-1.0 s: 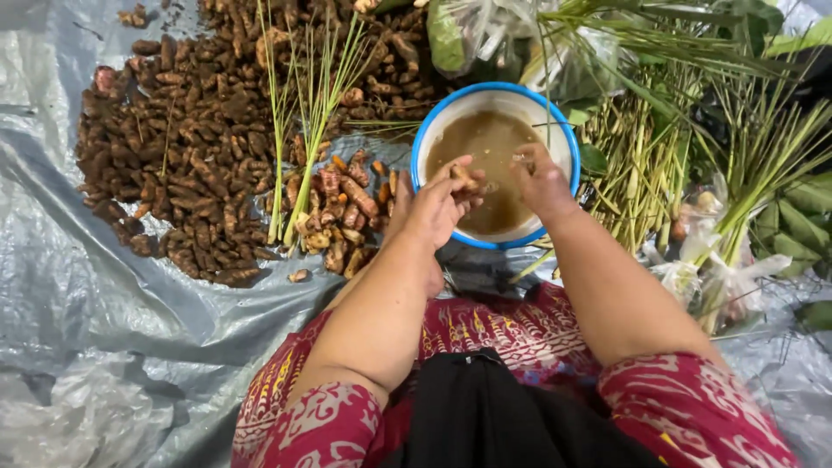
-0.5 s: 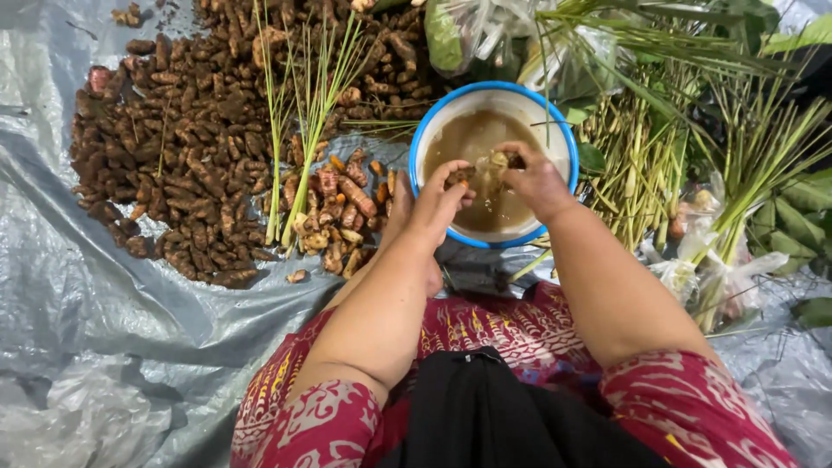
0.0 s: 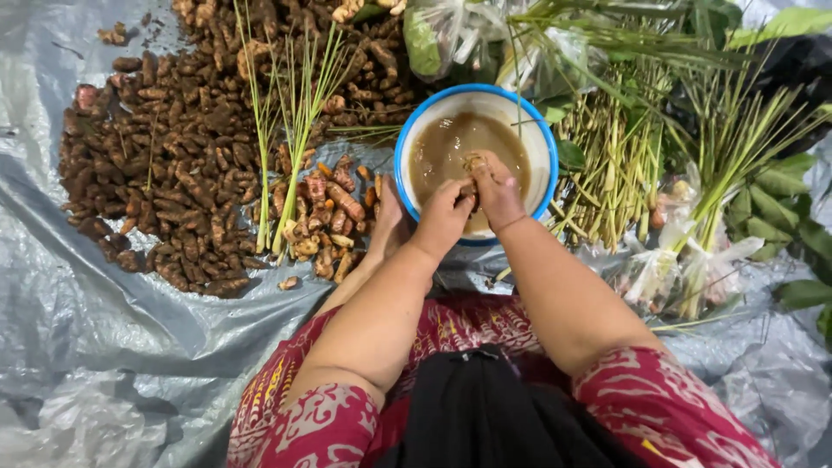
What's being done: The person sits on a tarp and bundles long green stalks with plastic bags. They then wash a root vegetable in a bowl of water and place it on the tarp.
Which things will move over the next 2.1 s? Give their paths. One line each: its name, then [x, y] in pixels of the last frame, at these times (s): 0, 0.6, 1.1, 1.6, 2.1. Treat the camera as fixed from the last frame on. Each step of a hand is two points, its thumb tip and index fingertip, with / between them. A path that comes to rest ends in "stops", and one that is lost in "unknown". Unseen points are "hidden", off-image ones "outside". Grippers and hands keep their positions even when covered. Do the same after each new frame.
muddy knobby root: [469, 186] [468, 187] [471, 179] [473, 184] [484, 174]
small pale root piece: [473, 162] [469, 167] [476, 161] [483, 154] [491, 147]
left hand: [471, 196]/[475, 177] [468, 197]/[467, 183] [459, 205]/[461, 186] [460, 183]/[469, 157] [473, 194]/[473, 169]
right hand: [471, 157]/[465, 151] [463, 168]/[461, 177] [477, 182]/[475, 167] [466, 162]/[460, 156] [486, 147]/[480, 139]

